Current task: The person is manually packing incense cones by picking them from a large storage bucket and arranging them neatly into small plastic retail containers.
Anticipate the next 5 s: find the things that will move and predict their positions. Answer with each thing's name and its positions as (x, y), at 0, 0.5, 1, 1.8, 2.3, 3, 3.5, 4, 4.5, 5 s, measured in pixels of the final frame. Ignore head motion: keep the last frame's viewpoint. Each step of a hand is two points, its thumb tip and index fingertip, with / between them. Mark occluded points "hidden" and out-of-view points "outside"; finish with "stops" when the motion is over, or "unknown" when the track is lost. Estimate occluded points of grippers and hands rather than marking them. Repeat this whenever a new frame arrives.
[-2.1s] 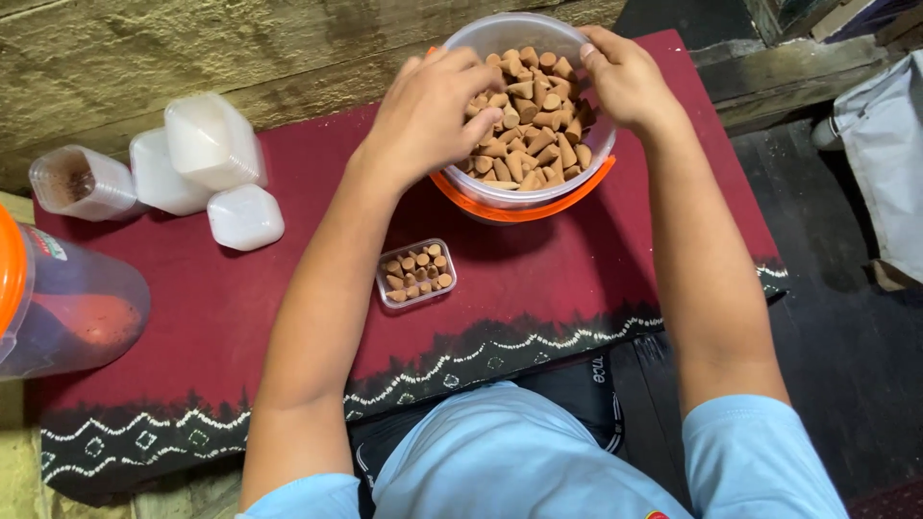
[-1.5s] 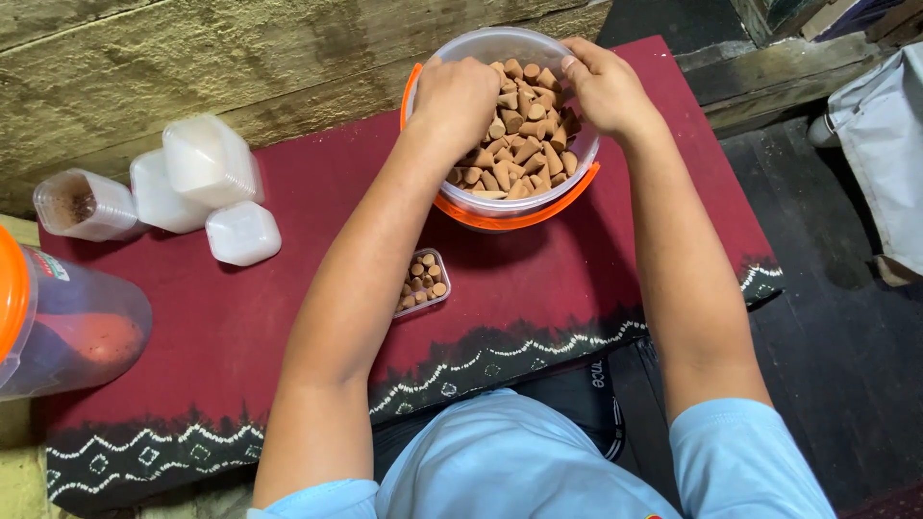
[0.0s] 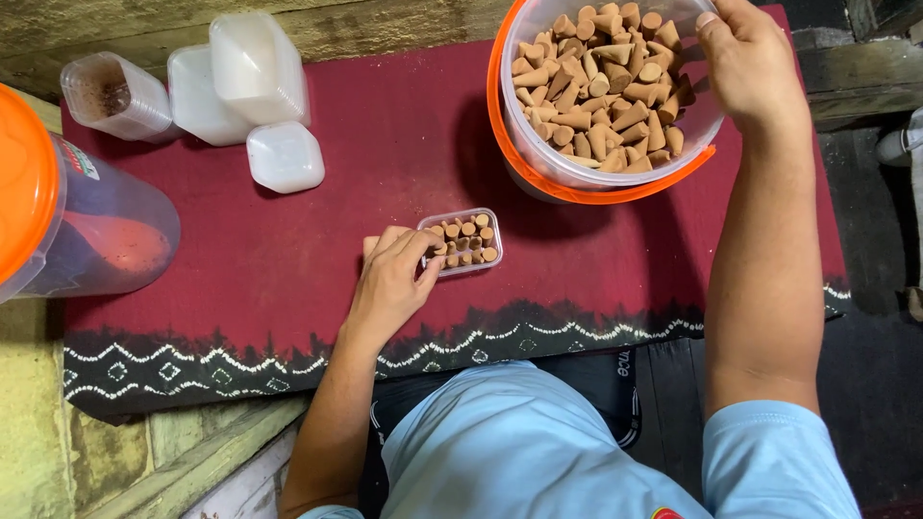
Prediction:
left hand: (439, 259)/(441, 251) (442, 260)/(438, 256) (432, 262)/(441, 258) (420, 165)/(441, 167) (374, 222)/(390, 219) (439, 283)/(434, 250) (432, 277)/(434, 253) (431, 279)/(434, 253) (435, 277)/(434, 240) (438, 278)/(428, 211)
right hand: (711, 19)/(689, 12) (708, 23)/(686, 16) (710, 22)/(692, 35) (663, 56)/(655, 29) (596, 106)/(588, 96) (466, 256)/(461, 246) (458, 264)/(462, 256) (462, 259)/(462, 252) (557, 231)/(564, 235) (620, 86)/(622, 61)

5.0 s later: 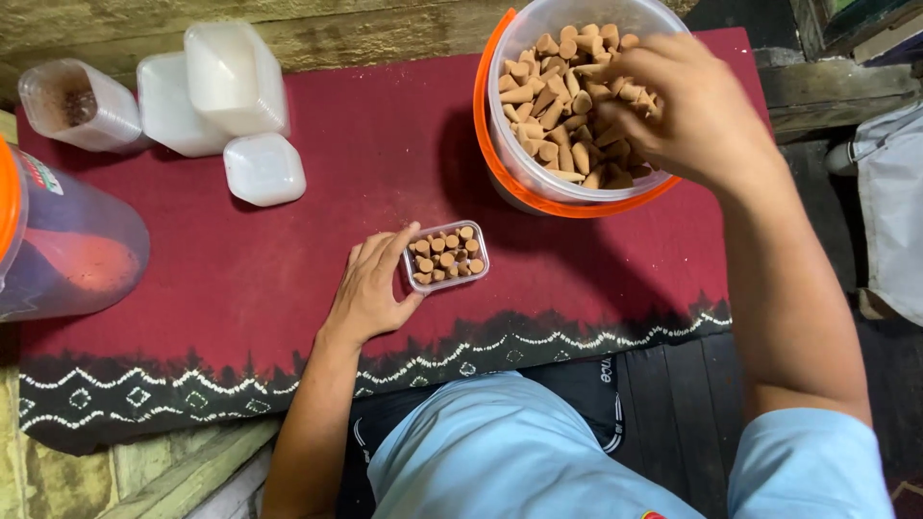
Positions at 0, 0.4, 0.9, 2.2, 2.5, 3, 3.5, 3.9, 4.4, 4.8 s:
left hand: (425, 293)/(415, 226) (426, 295)/(418, 225) (440, 299)/(444, 253) (430, 294)/(442, 262) (429, 294)/(442, 261) (426, 294)/(443, 260) (412, 296)/(425, 256) (380, 259)/(389, 262) (550, 125)/(561, 108) (624, 84)/(640, 84)
right hand: (604, 107)/(605, 84) (529, 97)/(513, 82) unknown

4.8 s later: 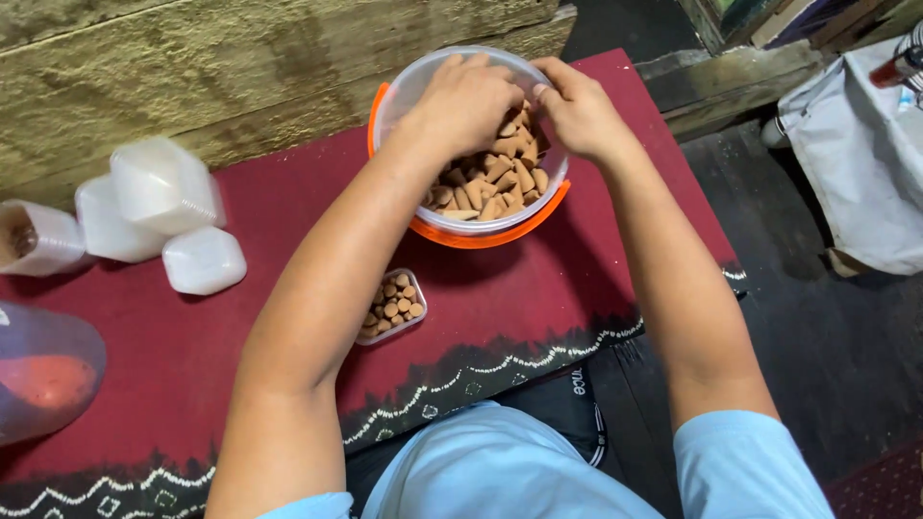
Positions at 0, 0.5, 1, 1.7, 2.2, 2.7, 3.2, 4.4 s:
brown incense cone: hidden (499, 90) (460, 89) (358, 314) (366, 313) (367, 310) (364, 314) hidden
left hand: (501, 117)/(517, 113) (504, 110)/(510, 96) (458, 98)/(460, 78) (360, 323)/(353, 307) (368, 323)/(367, 316) (364, 322)/(366, 319) (358, 322)/(359, 314) (352, 344)/(355, 332)
right hand: (539, 88)/(522, 75) (538, 85)/(519, 77) (538, 83)/(521, 74) (567, 100)/(557, 99) (415, 288)/(405, 295) (384, 311)/(381, 311) (383, 311)/(377, 309) (368, 313)/(362, 304)

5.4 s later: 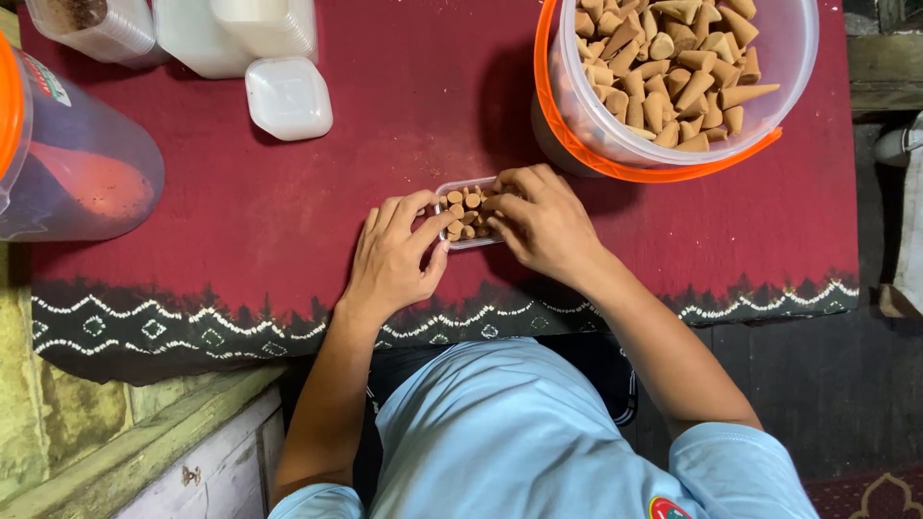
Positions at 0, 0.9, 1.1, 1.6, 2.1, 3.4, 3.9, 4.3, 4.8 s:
left hand: (443, 245)/(451, 219) (457, 240)/(469, 217) (457, 243)/(469, 221) (461, 246)/(473, 228) (460, 247)/(474, 224) (420, 191)/(431, 183) stops
right hand: (490, 217)/(488, 207) (497, 222)/(482, 218) (494, 227)/(482, 217) (508, 225)/(492, 234) (519, 226)/(498, 228) (743, 55)/(740, 51) (741, 45)/(757, 48) (755, 49)/(739, 67) (724, 70)/(723, 58)

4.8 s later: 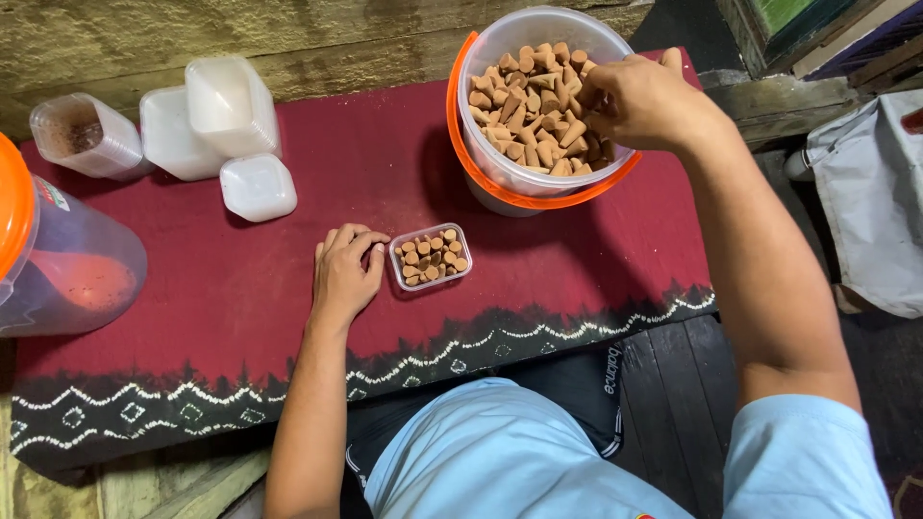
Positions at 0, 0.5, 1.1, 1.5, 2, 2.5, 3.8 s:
brown incense cone: (590, 110) (586, 118) (429, 252) (429, 256) (428, 259) hidden hidden
left hand: (378, 248)/(387, 241) (419, 287)/(427, 261) (414, 281)/(420, 262) (412, 281)/(419, 262) (410, 281)/(417, 265) (399, 284)/(400, 278) (428, 293)/(426, 249)
right hand: (593, 120)/(592, 112) (581, 134)/(591, 124) (434, 262)/(436, 254) (433, 270)/(441, 264) (434, 269)/(440, 265) (433, 267)/(442, 266) (459, 278)/(449, 248)

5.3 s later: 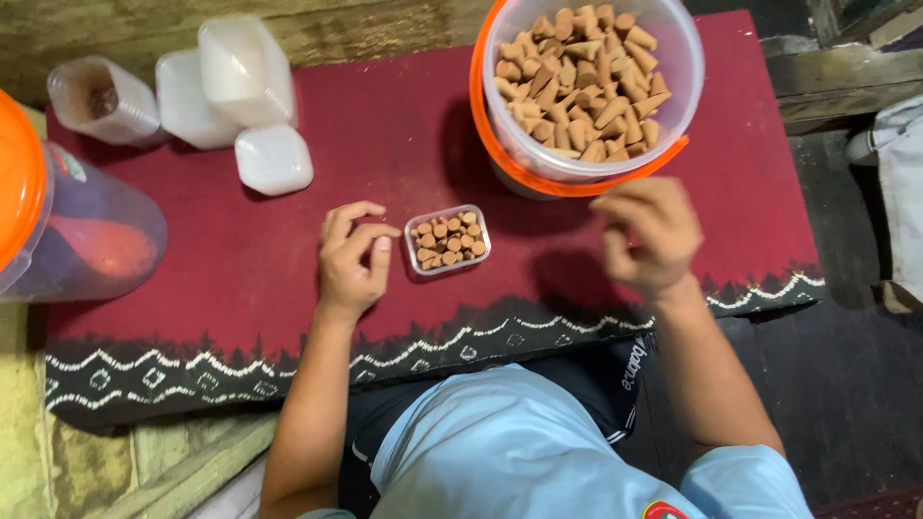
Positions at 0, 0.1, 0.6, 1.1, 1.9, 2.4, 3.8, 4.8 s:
brown incense cone: hidden hidden hidden hidden (627, 30) (378, 215) (431, 248) (433, 246)
left hand: (384, 237)/(395, 237) (380, 221)/(387, 226) (522, 59)/(526, 51) (623, 41)/(630, 36) (609, 43)/(619, 28) (380, 221)/(378, 206) (428, 256)/(427, 252) (430, 257)/(430, 257)
right hand: (609, 222)/(595, 206) (684, 169)/(665, 160) outside/(639, 11) outside/(663, 33) outside/(636, 33) unknown

